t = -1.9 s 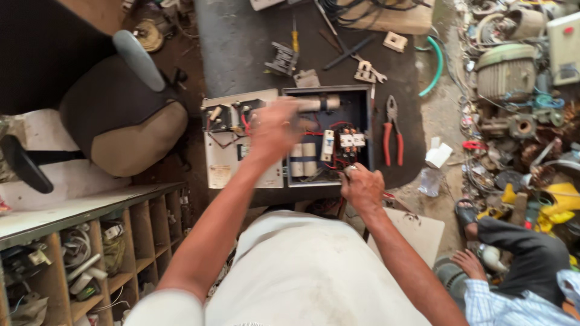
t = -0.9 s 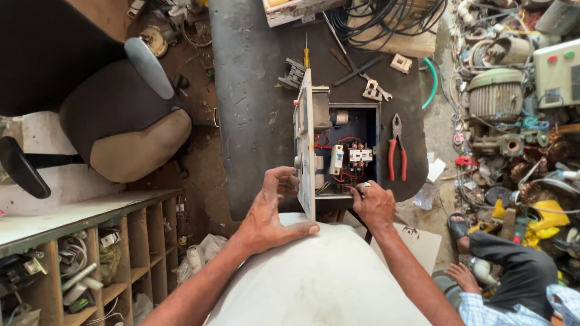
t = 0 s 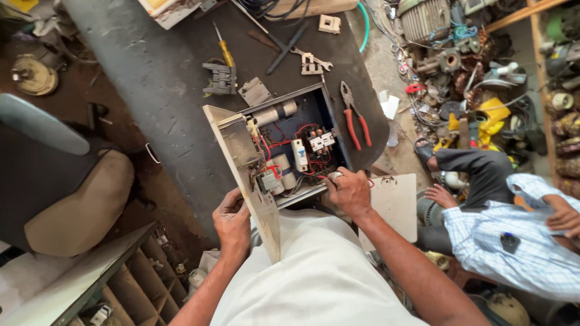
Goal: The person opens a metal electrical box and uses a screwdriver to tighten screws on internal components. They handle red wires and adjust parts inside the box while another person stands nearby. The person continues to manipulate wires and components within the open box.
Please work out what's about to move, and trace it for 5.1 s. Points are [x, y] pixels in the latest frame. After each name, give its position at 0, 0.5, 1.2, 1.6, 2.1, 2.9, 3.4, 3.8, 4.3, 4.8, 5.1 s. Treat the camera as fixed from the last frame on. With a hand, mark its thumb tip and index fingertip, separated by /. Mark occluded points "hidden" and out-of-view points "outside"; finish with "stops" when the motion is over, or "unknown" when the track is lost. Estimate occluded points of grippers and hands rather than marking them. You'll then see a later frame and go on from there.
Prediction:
grey hinged metal door of electrical box: [245, 177] [240, 188] [252, 185] [253, 195] [249, 185] [243, 186] [243, 178] [226, 158] [179, 158] [156, 114] [152, 110]
pair of red test wires: [328, 178] [328, 183] [327, 185] [327, 188] [326, 184] [326, 183] [325, 182] [361, 176] [328, 166] [323, 161] [321, 160]
left hand: [252, 196]/[251, 187] [244, 204]/[250, 196] [265, 228]/[242, 188] [247, 211]/[231, 188] [283, 234]/[244, 181] [276, 235]/[248, 180] [273, 224]/[244, 177] [239, 199]/[225, 167] [168, 158]/[166, 121] [146, 126]/[131, 104] [138, 129]/[128, 115]
right hand: [325, 181]/[329, 181] [326, 186]/[331, 186] [325, 188]/[331, 189] [326, 192]/[328, 190] [327, 188]/[331, 187] [325, 187]/[329, 186] [323, 185]/[328, 185] [317, 174]/[320, 174] [298, 158]/[291, 161] stops

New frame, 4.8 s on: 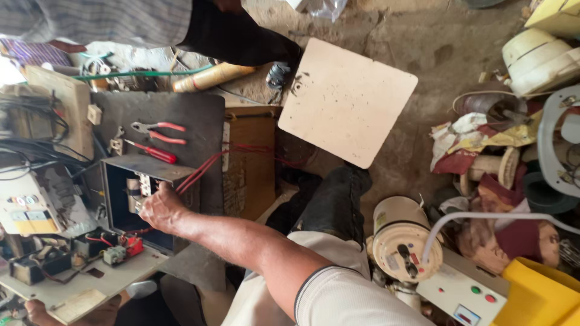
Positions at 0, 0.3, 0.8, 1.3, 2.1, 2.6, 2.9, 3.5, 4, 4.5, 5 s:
grey hinged metal door of electrical box: [83, 276] [86, 274] [153, 277] [149, 269] [185, 249] [190, 242] [191, 240] [192, 241] [191, 242] [151, 274] [75, 281]
pair of red test wires: [199, 172] [197, 175] [182, 186] [202, 153] [205, 176] [201, 172] [202, 171] [203, 177] [207, 178] [205, 183] [203, 188]
left hand: [38, 308]/[64, 288] [52, 305]/[75, 289] [138, 304]/[149, 295] [168, 262]/[156, 265] [183, 288]/[197, 280] [194, 282]/[206, 274] [197, 283]/[210, 274] [198, 286]/[211, 277] [196, 283]/[210, 274] [165, 323]/[171, 313] [97, 310]/[91, 287]
right hand: [145, 211]/[152, 213] [147, 211]/[156, 212] [176, 189]/[181, 183] [208, 150]/[208, 151] [200, 176]/[204, 168] [199, 171]/[200, 170] [198, 169]/[199, 167] [201, 175]/[202, 171] [207, 174]/[205, 170] [207, 181]/[204, 179] [206, 185]/[202, 185]

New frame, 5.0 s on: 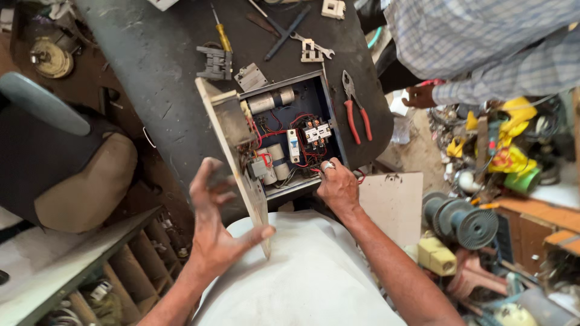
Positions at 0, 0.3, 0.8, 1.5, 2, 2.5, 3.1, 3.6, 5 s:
grey hinged metal door of electrical box: [237, 158] [235, 157] [244, 160] [253, 165] [252, 165] [249, 157] [251, 163] [259, 174] [260, 166]
pair of red test wires: [319, 171] [319, 173] [323, 168] [358, 175] [359, 179] [315, 172] [319, 176] stops
left hand: [270, 231]/[206, 159] [238, 231]/[253, 187] [257, 168]/[290, 167] [253, 182]/[261, 181] [248, 178]/[257, 178] [241, 172]/[256, 169] [245, 183]/[244, 175] [253, 187]/[251, 181] [256, 194]/[255, 188]
right hand: [323, 173]/[324, 171] [324, 175]/[325, 175] [329, 171]/[332, 169] [326, 176]/[322, 171] [321, 175]/[320, 174] [310, 182]/[313, 175] [323, 176]/[324, 173] [321, 182]/[325, 181] [320, 185]/[322, 182]

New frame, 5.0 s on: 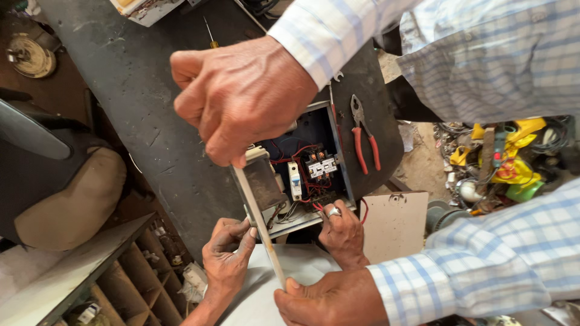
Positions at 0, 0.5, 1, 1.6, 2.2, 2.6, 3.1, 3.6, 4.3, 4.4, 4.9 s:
grey hinged metal door of electrical box: [258, 213] [259, 208] [241, 185] [238, 251] stops
pair of red test wires: [321, 209] [321, 207] [337, 209] [357, 212] [338, 204] [332, 199] [328, 207] [328, 240] [335, 219] [334, 215] [330, 197]
left hand: [253, 233]/[253, 224] [247, 230]/[244, 217] [265, 255]/[264, 248] [358, 240]/[350, 220] [337, 217]/[331, 207] [314, 209]/[309, 205] [311, 206]/[308, 206] [308, 233]/[304, 229] [310, 219]/[305, 215] [312, 213]/[307, 211] [312, 194]/[307, 198]
right hand: [322, 216]/[324, 213] [323, 231]/[322, 223] [310, 207]/[305, 196] [358, 200]/[357, 200] [348, 193]/[347, 193] [357, 193]/[361, 190] [359, 211]/[351, 199] [380, 205]/[378, 197] [371, 217]/[369, 211] [370, 214]/[371, 205] [345, 188]/[352, 191]

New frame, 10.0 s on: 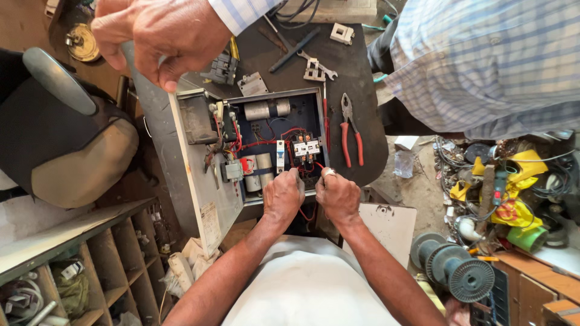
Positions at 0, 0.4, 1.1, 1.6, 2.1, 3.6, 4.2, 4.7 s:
grey hinged metal door of electrical box: [207, 168] [207, 168] [207, 168] [207, 168] [207, 168] [207, 168] [207, 168] [221, 164]
pair of red test wires: [310, 181] [310, 196] [300, 179] [292, 174] [293, 172] [379, 285] [411, 231] [485, 239]
left hand: [299, 178]/[295, 179] [277, 206]/[273, 206] [284, 190]/[276, 189] [287, 181]/[282, 170] [283, 182]/[277, 179] [346, 177]/[332, 168] [423, 252]/[418, 241] [234, 168]/[187, 138]
right hand: [322, 176]/[326, 180] [340, 184]/[344, 178] [309, 154]/[311, 151] [293, 155]/[296, 154] [299, 154]/[302, 149] [378, 296]/[382, 295] [389, 243]/[384, 230] outside

